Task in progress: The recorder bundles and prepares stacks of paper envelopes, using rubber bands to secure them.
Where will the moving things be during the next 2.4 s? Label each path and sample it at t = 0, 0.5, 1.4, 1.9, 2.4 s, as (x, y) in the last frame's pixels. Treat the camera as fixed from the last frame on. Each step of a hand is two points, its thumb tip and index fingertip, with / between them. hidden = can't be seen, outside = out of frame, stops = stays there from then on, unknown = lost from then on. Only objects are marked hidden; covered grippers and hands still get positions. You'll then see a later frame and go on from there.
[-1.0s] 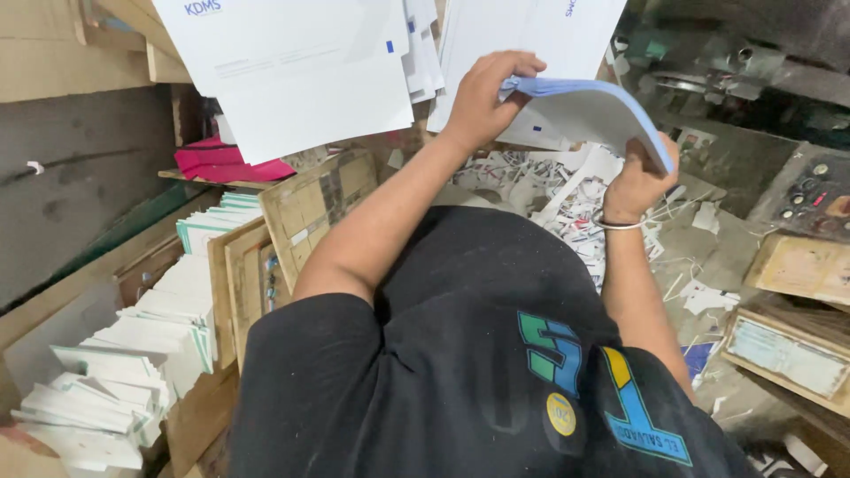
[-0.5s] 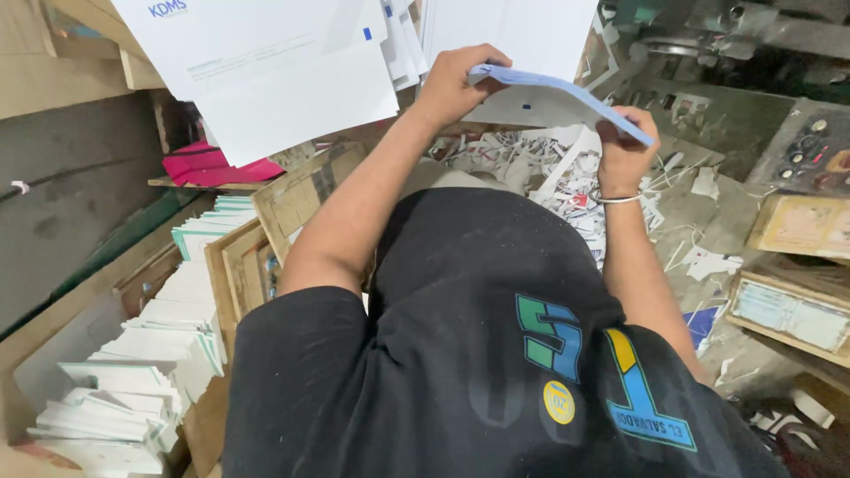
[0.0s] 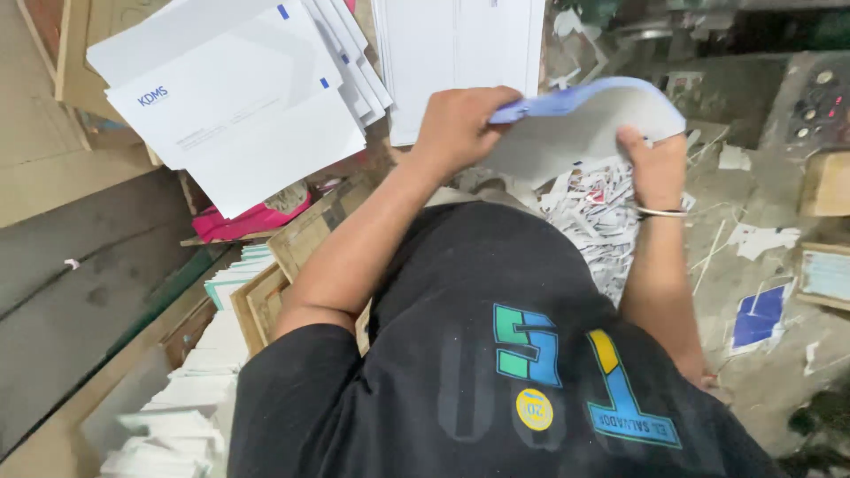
stack of blue and white envelopes: (584, 122) (659, 189) (669, 200) (683, 181) (673, 212)
left hand: (513, 113)/(524, 92) (650, 190)/(677, 143) (571, 196)/(579, 187) (605, 193)/(647, 175) (596, 234)/(609, 224)
right hand: (623, 128)/(637, 110) (666, 190)/(682, 174) (626, 208)/(623, 198) (656, 202)/(652, 195) (626, 233)/(628, 228)

